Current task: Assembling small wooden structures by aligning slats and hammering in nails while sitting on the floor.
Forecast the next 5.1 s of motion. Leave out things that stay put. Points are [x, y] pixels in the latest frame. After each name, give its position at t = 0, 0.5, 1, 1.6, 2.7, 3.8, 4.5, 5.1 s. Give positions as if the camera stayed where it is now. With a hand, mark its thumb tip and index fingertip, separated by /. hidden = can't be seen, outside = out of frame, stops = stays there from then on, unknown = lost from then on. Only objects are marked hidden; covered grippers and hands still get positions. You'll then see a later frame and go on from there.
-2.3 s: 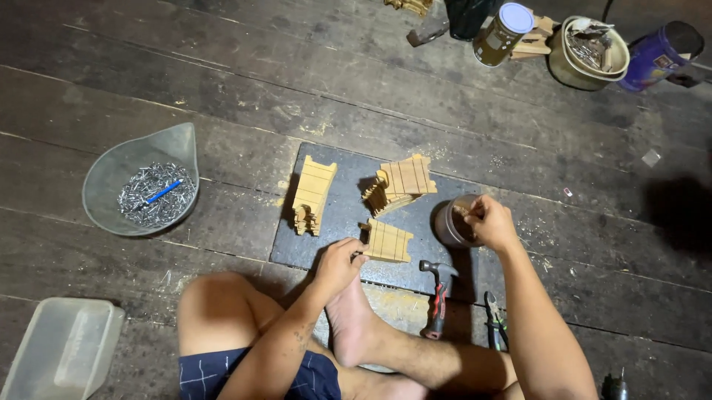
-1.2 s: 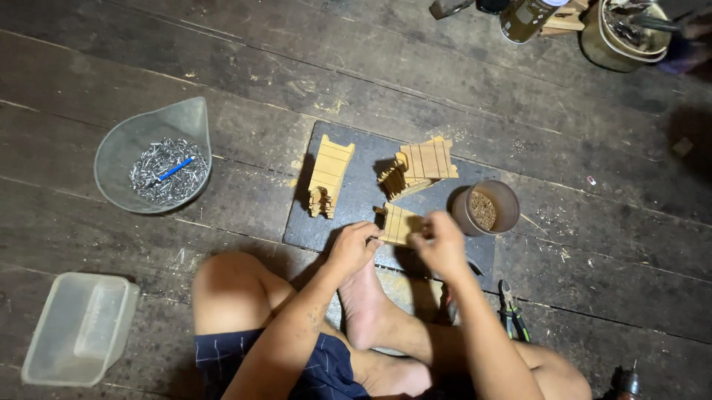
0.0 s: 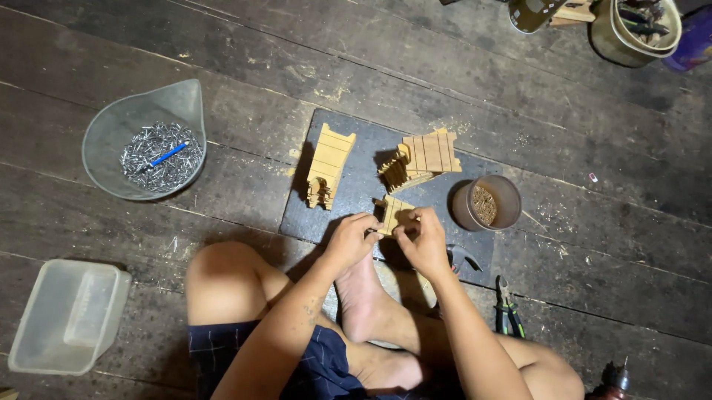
claw hammer with red and black handle: [459, 267] [459, 267] [455, 279] [420, 262] [426, 263] [453, 305] [504, 309] [504, 309]
small wooden box assembly: [397, 218] [402, 220] [402, 221] [403, 217] [402, 215] [401, 225] [388, 233] [388, 229]
left hand: [379, 236]/[379, 231] [379, 236]/[380, 230] [378, 235]/[378, 232] [375, 236]/[376, 234] [375, 233]/[380, 226] [382, 233]/[385, 206] [392, 205]/[382, 202] [441, 175]/[441, 144]
right hand: [398, 230]/[410, 217] [414, 246]/[432, 243] [435, 283]/[443, 276] [401, 279]/[418, 259] [407, 281]/[412, 259] [421, 298]/[429, 286] [393, 256]/[408, 227] [391, 254]/[402, 208]

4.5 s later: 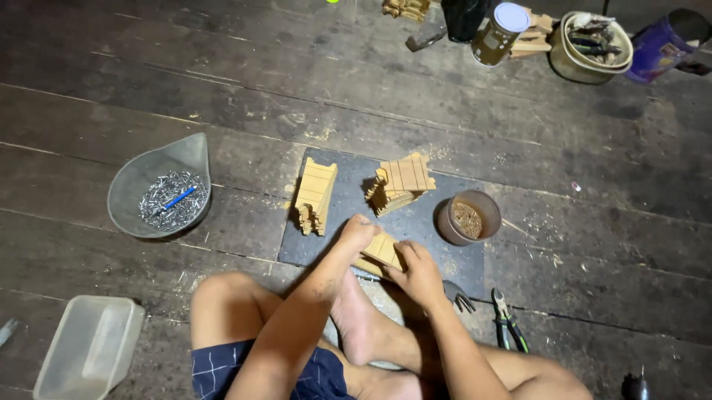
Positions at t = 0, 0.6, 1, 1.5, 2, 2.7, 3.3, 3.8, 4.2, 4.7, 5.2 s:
small wooden box assembly: [379, 253] [378, 249] [384, 250] [393, 257] [392, 252] [396, 250] stops
grooved wooden panel: [405, 174] [412, 172] [410, 170] [398, 233] [392, 250] [397, 250] stops
left hand: [381, 227]/[373, 226] [413, 191]/[410, 165] [419, 181]/[419, 142] [391, 230]/[385, 223] [388, 266]/[400, 233] [390, 264]/[403, 233] stops
right hand: [384, 273]/[395, 244] [382, 272]/[389, 228] [384, 269]/[402, 224] [399, 264]/[423, 227] [414, 260]/[429, 228] [458, 220]/[451, 220] [458, 216]/[455, 211] [466, 219]/[468, 211] [410, 260]/[414, 255] [402, 262]/[408, 259] [430, 320]/[453, 326]

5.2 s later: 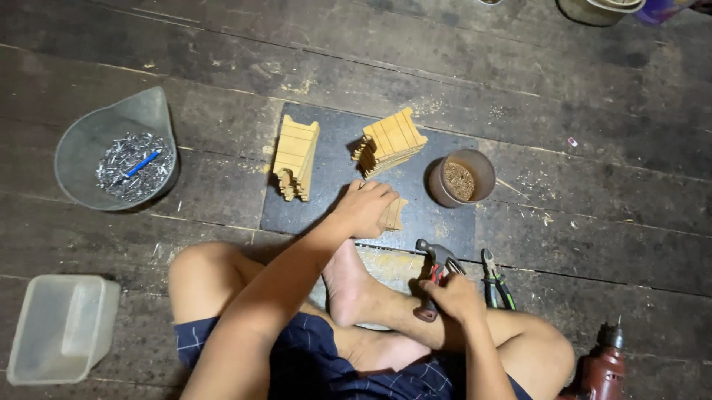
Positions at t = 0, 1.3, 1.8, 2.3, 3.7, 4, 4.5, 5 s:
claw hammer with red and black handle: [436, 272] [426, 253] [422, 253] [411, 250] [433, 272] stops
small wooden box assembly: [388, 216] [388, 213] [387, 210] [388, 213] [380, 201] [379, 212] [377, 211] [373, 207]
grooved wooden panel: [390, 213] [389, 211] [388, 208] [389, 211] [380, 199] [379, 210] [376, 208] [372, 205]
left hand: [383, 228]/[397, 196] [382, 228]/[398, 196] [383, 228]/[397, 196] [382, 225]/[398, 196] [364, 230]/[372, 185] [352, 233]/[368, 193] [355, 228]/[366, 190] [358, 225]/[358, 197]
right hand: [420, 283]/[442, 287] [407, 271]/[417, 262] [406, 271]/[416, 246] [407, 271]/[414, 247] [452, 186]/[451, 180] [459, 177]/[455, 167] [472, 181]/[473, 165] [387, 217]/[383, 206]

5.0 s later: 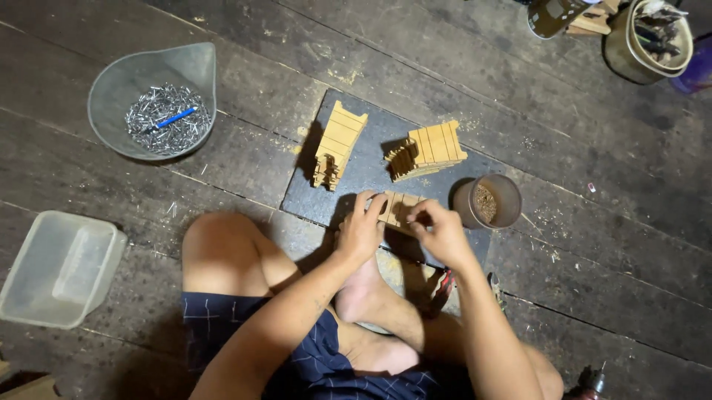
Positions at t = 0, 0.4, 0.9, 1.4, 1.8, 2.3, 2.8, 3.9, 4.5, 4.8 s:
claw hammer with red and black handle: [443, 287] [443, 287] [443, 287] [443, 287] [443, 287] [443, 287] [443, 287] [452, 255] [417, 243] [427, 242]
left hand: [381, 226]/[389, 199] [383, 223]/[390, 201] [384, 228]/[399, 197] [381, 225]/[400, 200] [379, 230]/[398, 196] [394, 235]/[409, 197] [387, 229]/[399, 204] [387, 232]/[396, 206] [390, 224]/[395, 208] [388, 224]/[394, 209]
right hand: [415, 225]/[414, 214] [408, 218]/[419, 210] [445, 228]/[460, 225] [430, 236]/[449, 238] [427, 237]/[445, 238] [418, 229]/[429, 228] [409, 227]/[415, 218] [435, 272]/[460, 246] [415, 266]/[420, 242] [419, 264]/[428, 243]

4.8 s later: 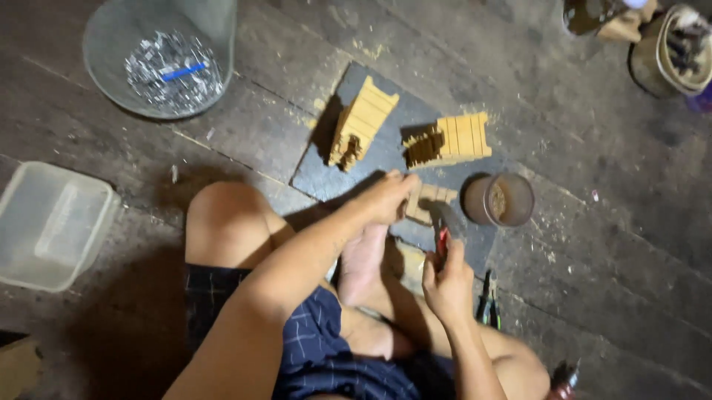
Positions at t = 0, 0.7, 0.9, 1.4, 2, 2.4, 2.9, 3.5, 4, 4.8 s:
claw hammer with red and black handle: [442, 236] [454, 251] [469, 278] [476, 290] stops
small wooden box assembly: [427, 204] [430, 201] [433, 209] [432, 216] [411, 191] [408, 192] [413, 199] stops
grooved wooden panel: [428, 202] [431, 199] [435, 207] [425, 198] [413, 188] [410, 190] [414, 197] stops
left hand: [400, 213]/[409, 198] [398, 208]/[417, 195] [419, 230]/[447, 190] [424, 233]/[455, 217] [394, 216]/[408, 177] [387, 213]/[406, 177] [390, 218]/[418, 176] [386, 212]/[398, 184] [387, 213]/[396, 196] [392, 212]/[385, 214]
right hand: [430, 256]/[441, 236] [437, 280]/[446, 261] [443, 289]/[453, 283] [507, 217]/[508, 217] [483, 199]/[481, 194] [483, 199]/[483, 192] [483, 198]/[481, 196] [484, 195]/[486, 193] [493, 202]/[498, 195] [406, 215]/[413, 210]

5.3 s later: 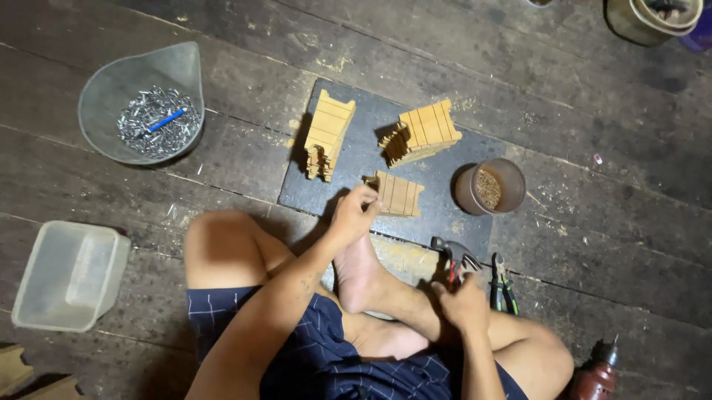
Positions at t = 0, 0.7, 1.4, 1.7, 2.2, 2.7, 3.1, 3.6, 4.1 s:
claw hammer with red and black handle: [454, 269] [415, 233] [419, 239] [414, 235] [415, 229] [424, 241] [473, 269] [477, 285] [477, 285]
left hand: [382, 205]/[379, 196] [379, 204]/[377, 194] [380, 201]/[378, 194] [380, 203]/[377, 196] [380, 204]/[377, 201] [379, 201]/[376, 188] [411, 203]/[414, 177] [390, 209]/[421, 179] [402, 211]/[404, 190]
right hand: [435, 282]/[459, 282] [401, 253]/[417, 230] [399, 253]/[411, 240] [401, 254]/[417, 234] [404, 258]/[412, 236] [402, 260]/[409, 241] [446, 277]/[457, 268] [424, 219]/[439, 188] [409, 213]/[425, 179]

